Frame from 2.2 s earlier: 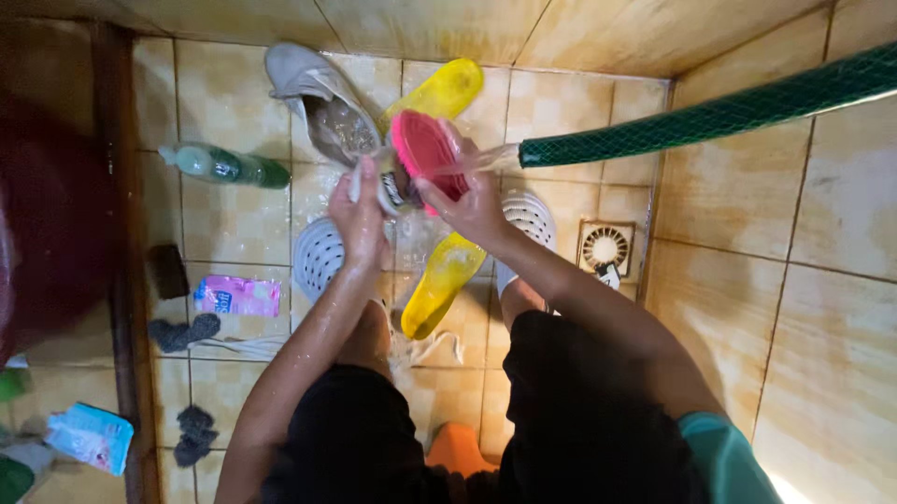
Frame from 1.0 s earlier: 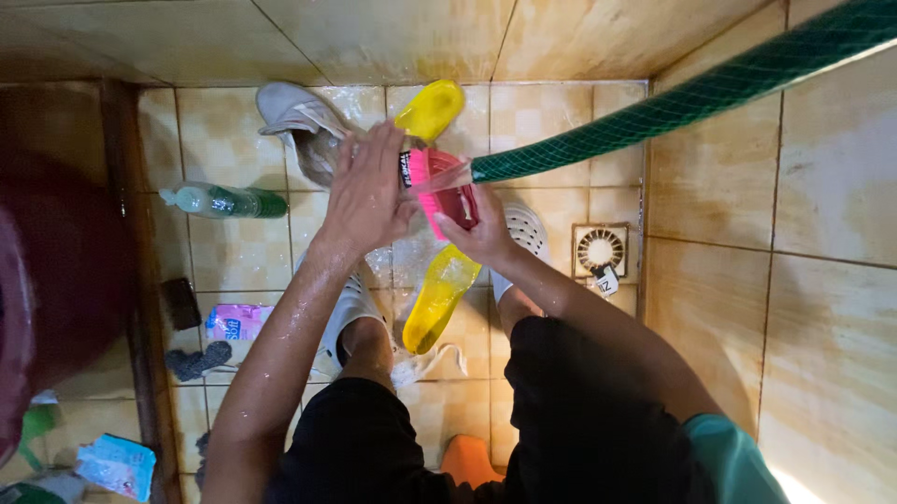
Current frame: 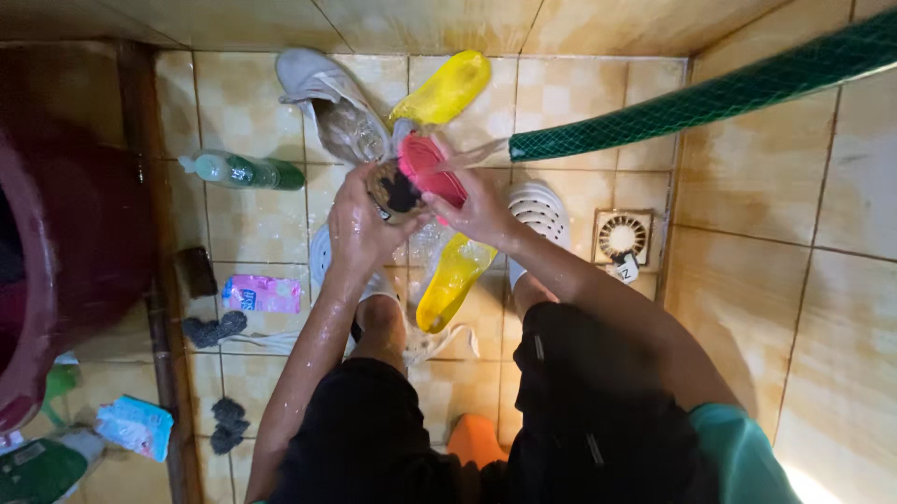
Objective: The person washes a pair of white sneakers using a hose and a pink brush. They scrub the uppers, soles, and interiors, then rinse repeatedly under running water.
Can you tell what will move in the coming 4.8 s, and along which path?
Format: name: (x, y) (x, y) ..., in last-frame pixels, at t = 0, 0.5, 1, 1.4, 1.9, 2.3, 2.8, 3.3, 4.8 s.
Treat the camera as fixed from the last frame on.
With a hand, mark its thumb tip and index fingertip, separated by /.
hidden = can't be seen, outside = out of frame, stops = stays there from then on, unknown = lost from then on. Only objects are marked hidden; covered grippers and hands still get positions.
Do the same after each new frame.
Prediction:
pink scrub brush: (432, 172) (443, 174) (447, 183) (457, 208) (458, 193) (447, 197) (455, 190) (458, 188) (493, 198)
white sneaker with brown sole: (397, 185) (406, 199) (407, 205) (404, 208) (402, 211) (396, 224) (373, 222) (388, 246) (437, 204)
left hand: (427, 220)/(371, 167) (428, 234)/(389, 175) (431, 237)/(389, 179) (429, 235)/(382, 178) (417, 242)/(368, 185) (409, 257)/(364, 201) (382, 269)/(322, 220) (384, 286)/(337, 234) (418, 164)/(393, 136)
right hand: (431, 195)/(435, 166) (434, 196)/(429, 172) (449, 197)/(451, 156) (454, 218)/(457, 177) (453, 207)/(453, 164) (450, 205)/(452, 161) (461, 206)/(466, 166) (447, 204)/(461, 151) (482, 217)/(499, 166)

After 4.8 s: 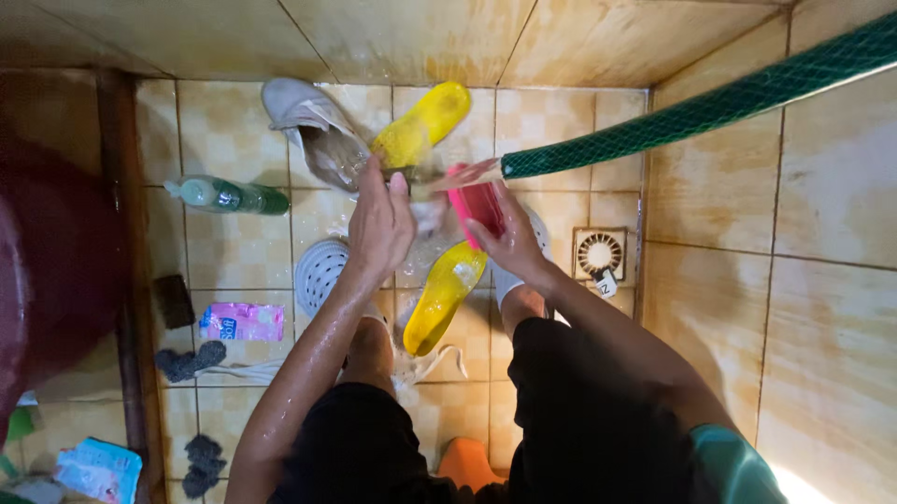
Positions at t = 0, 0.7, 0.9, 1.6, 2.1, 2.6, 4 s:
pink scrub brush: (475, 206) (478, 213) (488, 203) (489, 203) (499, 208) (460, 199) (418, 175)
white sneaker with brown sole: (421, 213) (439, 216) (440, 211) (436, 215) (456, 207) (422, 203) (378, 204)
left hand: (401, 175)/(376, 148) (415, 185)/(421, 173) (435, 196)/(410, 173) (405, 180)/(419, 175) (482, 237)/(432, 164) (460, 230)/(409, 162) (409, 227)/(350, 185)
right hand: (465, 225)/(480, 175) (470, 232)/(492, 179) (477, 223)/(493, 169) (478, 219)/(485, 175) (489, 227)/(511, 174) (474, 231)/(461, 195) (440, 155)/(410, 163)

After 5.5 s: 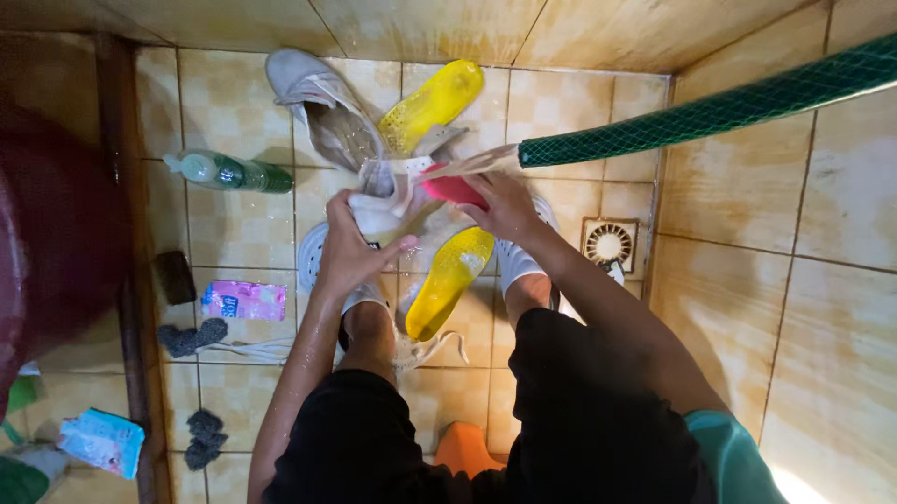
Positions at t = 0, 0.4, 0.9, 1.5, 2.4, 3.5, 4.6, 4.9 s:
pink scrub brush: (453, 186) (451, 178) (444, 233) (442, 198) (450, 214) (434, 171) (422, 223) (409, 218)
white sneaker with brown sole: (401, 189) (405, 199) (415, 200) (414, 202) (413, 216) (397, 177) (418, 248) (417, 243)
left hand: (415, 240)/(348, 187) (413, 255)/(367, 222) (402, 270)/(396, 235) (424, 265)/(387, 198) (403, 237)/(405, 170) (410, 206)/(414, 175) (396, 281)/(396, 231) (406, 271)/(397, 225)
right hand: (457, 205)/(461, 169) (445, 210)/(446, 168) (466, 251)/(437, 213) (446, 215)/(452, 172) (458, 208)/(436, 178) (437, 191)/(441, 151) (437, 223)/(439, 195) (413, 211)/(388, 194)

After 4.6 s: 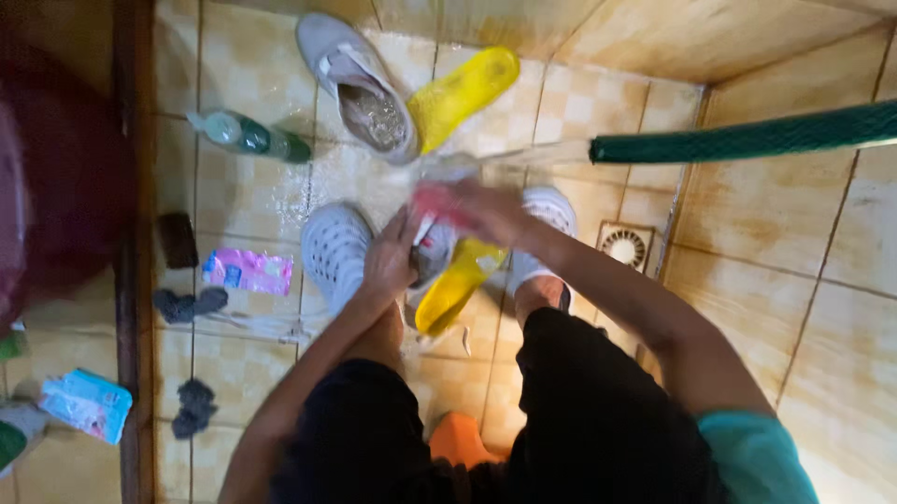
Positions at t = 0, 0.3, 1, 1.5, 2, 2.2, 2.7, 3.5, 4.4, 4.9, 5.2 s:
pink scrub brush: (443, 206) (436, 200) (447, 169) (451, 171) (434, 213) (457, 172) (445, 197) (432, 221) (461, 163) (450, 164) (449, 164)
white sneaker with brown sole: (436, 231) (434, 226) (414, 209) (414, 213) (414, 213) (415, 214) (416, 203) (418, 206) (423, 192) (423, 178) (425, 180)
left hand: (409, 263)/(416, 211) (418, 253)/(417, 205) (382, 237)/(388, 197) (386, 243)/(388, 203) (386, 249)/(387, 207) (396, 249)/(388, 204) (398, 239)/(409, 222) (387, 232)/(396, 194) (409, 221)/(407, 189) (398, 186)/(401, 169) (397, 204)/(403, 195)
right hand: (459, 207)/(464, 178) (442, 192)/(418, 172) (447, 205)/(440, 174) (453, 203)/(455, 169) (442, 223)/(437, 177) (455, 207)/(464, 171) (450, 212)/(444, 174) (445, 228)/(438, 203) (457, 199)/(467, 167) (446, 203)/(436, 172) (448, 195)/(434, 163)

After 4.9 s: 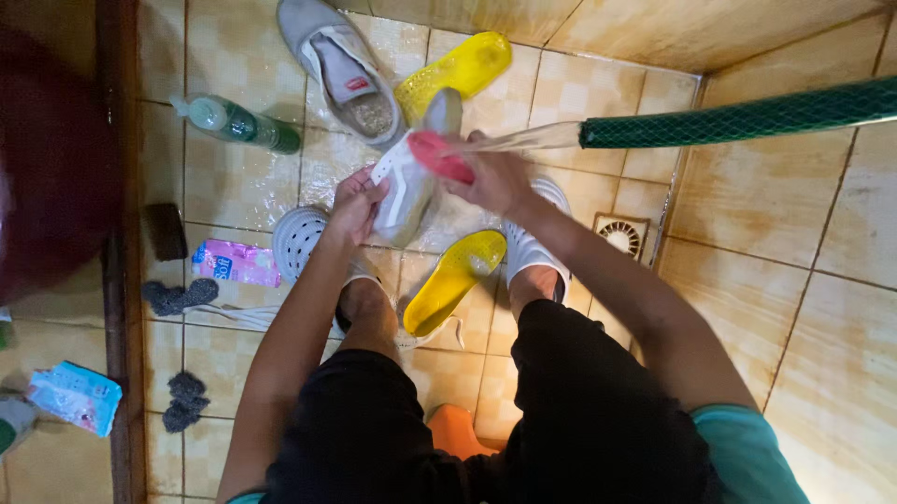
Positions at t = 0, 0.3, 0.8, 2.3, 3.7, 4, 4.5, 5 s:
pink scrub brush: (440, 157) (440, 157) (429, 168) (438, 184) (496, 191) stops
white sneaker with brown sole: (415, 171) (417, 173) (428, 165) (443, 146) (530, 133) (418, 163) (411, 227) (411, 227)
white sneaker with red tongue label: (341, 73) (341, 73) (341, 73) (341, 73) (341, 73) (341, 73) (341, 73) (437, 129)
left hand: (390, 179)/(392, 162) (389, 198)/(395, 188) (404, 188)/(408, 182) (426, 224)/(428, 202) (422, 144)/(433, 128) (428, 237)/(417, 220) (411, 155)/(391, 123) (440, 212)/(452, 195)
right hand: (437, 196)/(427, 165) (438, 188)/(424, 155) (441, 187)/(436, 150) (455, 205)/(445, 169) (492, 194)/(496, 181) (501, 168)/(497, 161) (496, 186)/(501, 181) (498, 187)/(499, 182)

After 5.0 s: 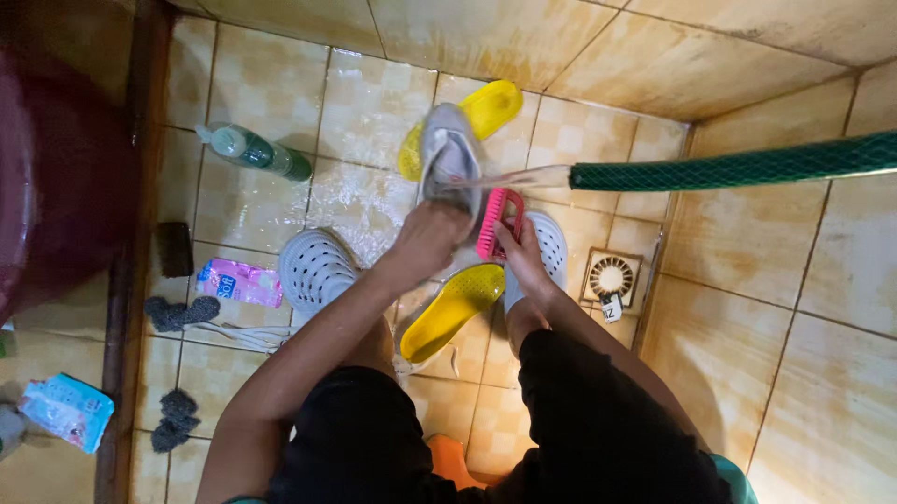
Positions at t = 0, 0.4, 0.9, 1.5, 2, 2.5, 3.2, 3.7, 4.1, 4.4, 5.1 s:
pink scrub brush: (499, 224) (497, 221) (498, 223) (499, 224) (496, 166) (451, 225) (500, 167) (490, 162) (469, 202) (500, 188) (492, 180)
white sneaker with red tongue label: (448, 168) (442, 174) (446, 175) (433, 164) (450, 186) (455, 176) (454, 185) (460, 198) (466, 200) (462, 202) (451, 169)
left hand: (446, 245)/(459, 230) (459, 204)/(466, 207) (449, 153)/(456, 163) (425, 173)/(434, 163) (438, 191)/(451, 185) (411, 179)/(441, 175) (410, 195)/(437, 190) (398, 174)/(464, 167) (424, 175)/(450, 173) (438, 183)/(453, 177) (455, 197)/(460, 193)
right hand: (501, 224)/(502, 219) (499, 226)/(503, 219) (496, 229)/(503, 224) (499, 230)/(504, 213) (479, 199)/(488, 183) (464, 250)/(461, 197) (480, 208)/(492, 180) (480, 211)/(487, 181) (475, 224)/(466, 184) (493, 205)/(497, 183) (489, 202)/(508, 164)

